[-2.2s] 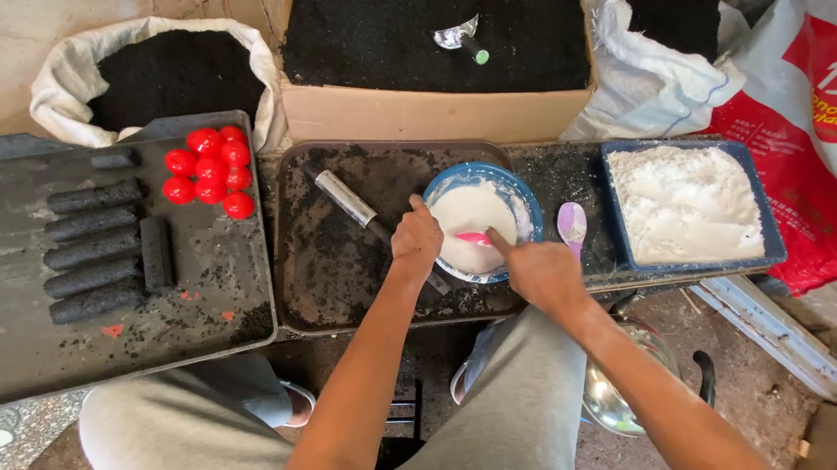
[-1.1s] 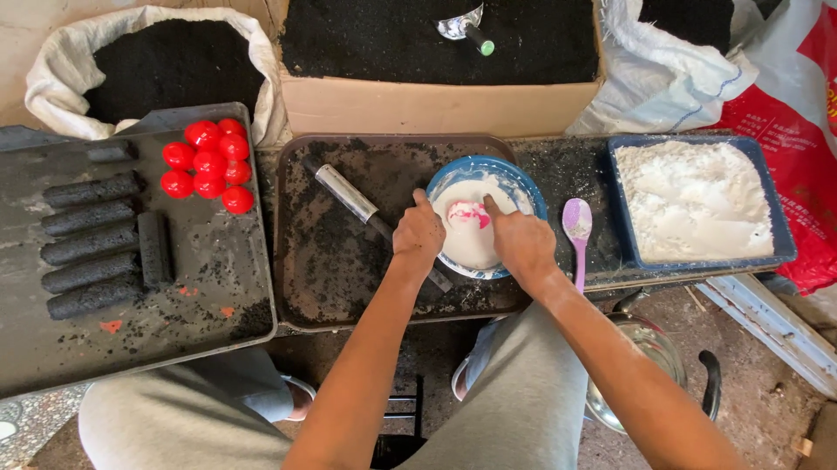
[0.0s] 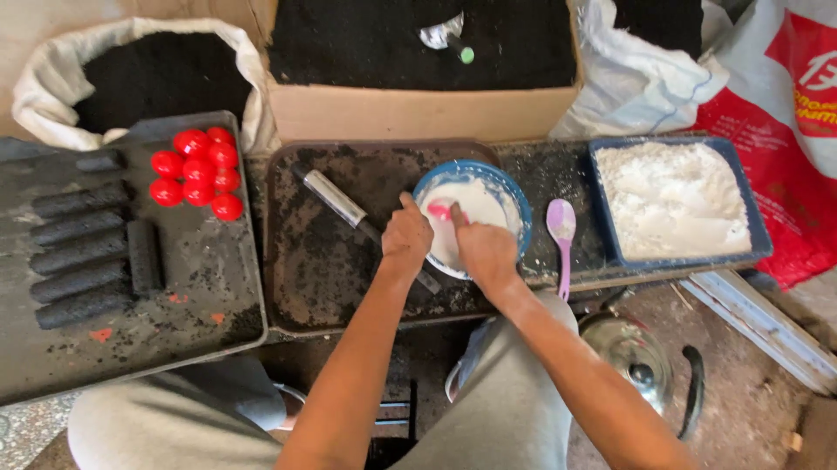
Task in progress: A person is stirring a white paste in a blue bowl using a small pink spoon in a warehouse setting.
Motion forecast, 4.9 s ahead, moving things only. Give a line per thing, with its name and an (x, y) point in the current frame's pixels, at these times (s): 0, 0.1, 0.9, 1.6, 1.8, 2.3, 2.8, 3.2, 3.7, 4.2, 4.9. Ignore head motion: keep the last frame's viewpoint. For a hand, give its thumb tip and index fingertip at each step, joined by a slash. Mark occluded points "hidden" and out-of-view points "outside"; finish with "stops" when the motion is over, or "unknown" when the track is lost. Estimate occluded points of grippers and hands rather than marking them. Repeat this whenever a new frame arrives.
small pink spoon: (446, 213) (443, 222) (475, 246) (495, 221) (498, 203) (457, 221) (482, 242) (459, 191) (454, 246) (476, 237) (477, 225)
right hand: (471, 239)/(456, 212) (470, 241)/(454, 217) (503, 270)/(481, 243) (517, 231)/(509, 228) (521, 215)/(511, 201) (484, 242)/(469, 220) (518, 263)/(500, 246) (483, 214)/(471, 203) (491, 254)/(465, 238) (510, 260)/(484, 233) (508, 245)/(488, 220)

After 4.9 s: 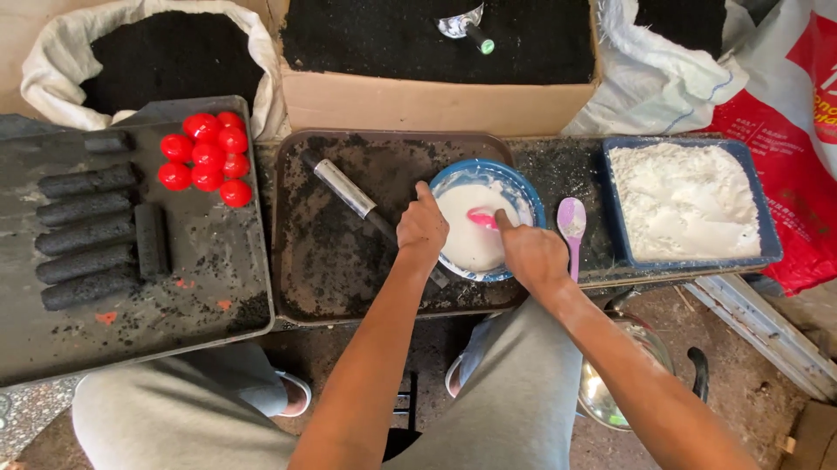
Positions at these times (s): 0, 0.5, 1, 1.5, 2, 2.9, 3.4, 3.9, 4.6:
small pink spoon: (489, 219) (489, 252) (490, 259) (482, 221) (485, 194) (482, 251) (482, 204) (501, 211) (504, 251)
right hand: (521, 241)/(500, 215) (524, 279)/(499, 246) (525, 274)/(501, 254) (515, 236)/(489, 210) (506, 208)/(490, 189) (512, 271)/(492, 253) (514, 219)/(508, 220) (526, 228)/(512, 211) (532, 262)/(521, 266)

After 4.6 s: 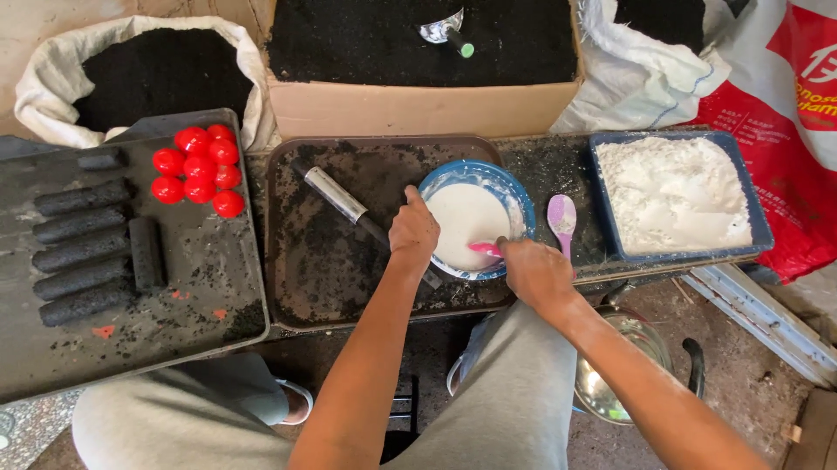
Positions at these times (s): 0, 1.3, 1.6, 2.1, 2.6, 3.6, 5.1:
small pink spoon: (492, 249) (458, 228) (464, 256) (488, 265) (466, 231) (489, 255) (497, 258)
right hand: (519, 259)/(510, 263) (494, 242)/(471, 220) (499, 271)/(483, 262) (521, 278)/(523, 281) (500, 248)/(474, 225) (513, 259)/(493, 250) (523, 260)/(503, 252)

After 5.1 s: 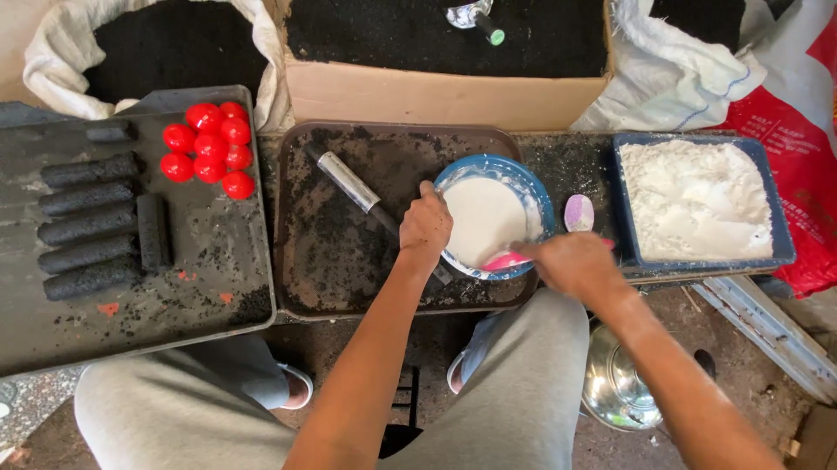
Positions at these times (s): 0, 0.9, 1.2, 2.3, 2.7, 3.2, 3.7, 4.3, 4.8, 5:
small pink spoon: (514, 258) (483, 194) (505, 200) (513, 209) (512, 215) (507, 254) (515, 199) (499, 243) (526, 242) (526, 245)
right hand: (541, 262)/(521, 253) (501, 207)/(487, 189) (524, 213)/(516, 196) (529, 222)/(516, 203) (536, 226)/(525, 219) (525, 262)/(520, 263) (534, 213)/(524, 198) (520, 255)/(521, 256) (551, 250)/(538, 249) (548, 243)/(542, 250)

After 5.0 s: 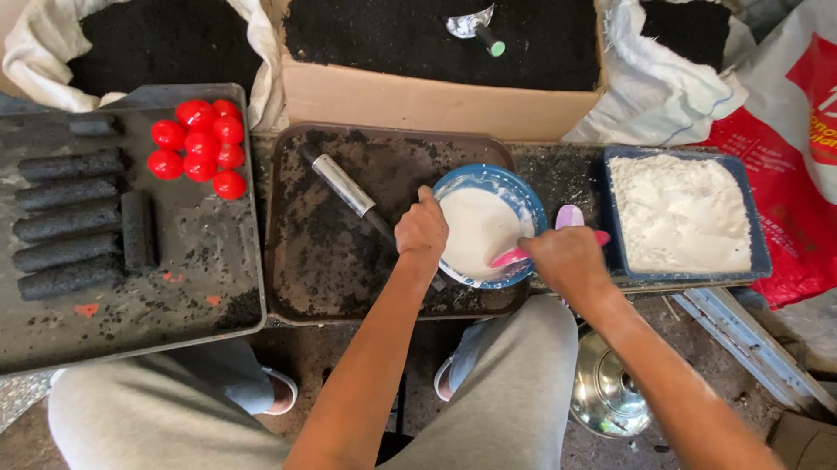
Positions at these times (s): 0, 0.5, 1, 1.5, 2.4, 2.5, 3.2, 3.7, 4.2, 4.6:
small pink spoon: (521, 253) (494, 205) (479, 236) (495, 269) (495, 213) (497, 211) (492, 259) (505, 275) (490, 241) (494, 208)
right hand: (543, 252)/(537, 259) (516, 223)/(507, 203) (487, 242)/(477, 233) (505, 276)/(498, 274) (513, 237)/(506, 207) (516, 236)/(509, 206) (516, 273)/(505, 260) (534, 295)/(523, 290) (510, 255)/(501, 235) (514, 228)/(505, 203)

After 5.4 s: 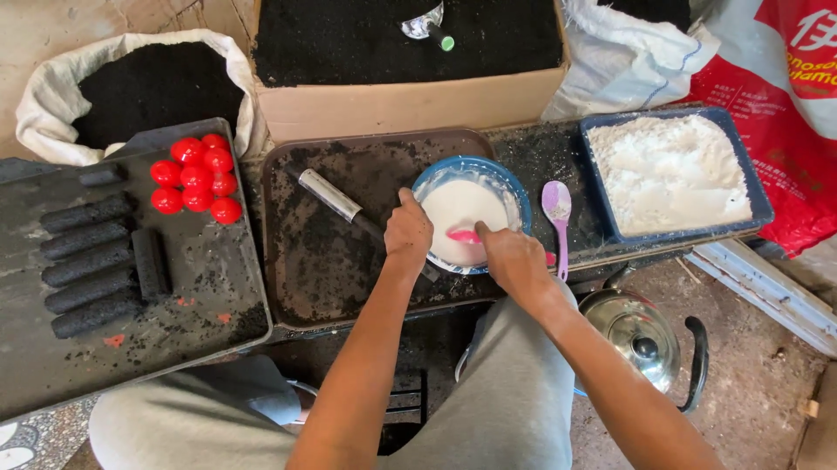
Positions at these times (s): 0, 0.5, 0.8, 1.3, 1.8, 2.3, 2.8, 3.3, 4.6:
small pink spoon: (472, 238) (479, 250) (483, 194) (484, 247) (482, 195) (457, 230) (483, 223) (493, 209) (509, 220)
right hand: (497, 247)/(487, 242) (506, 258)/(489, 253) (504, 204)/(490, 189) (510, 255)/(503, 258) (505, 215)/(494, 194) (478, 231)/(454, 217) (504, 231)/(487, 224) (514, 217)/(512, 216) (518, 233)/(514, 217)

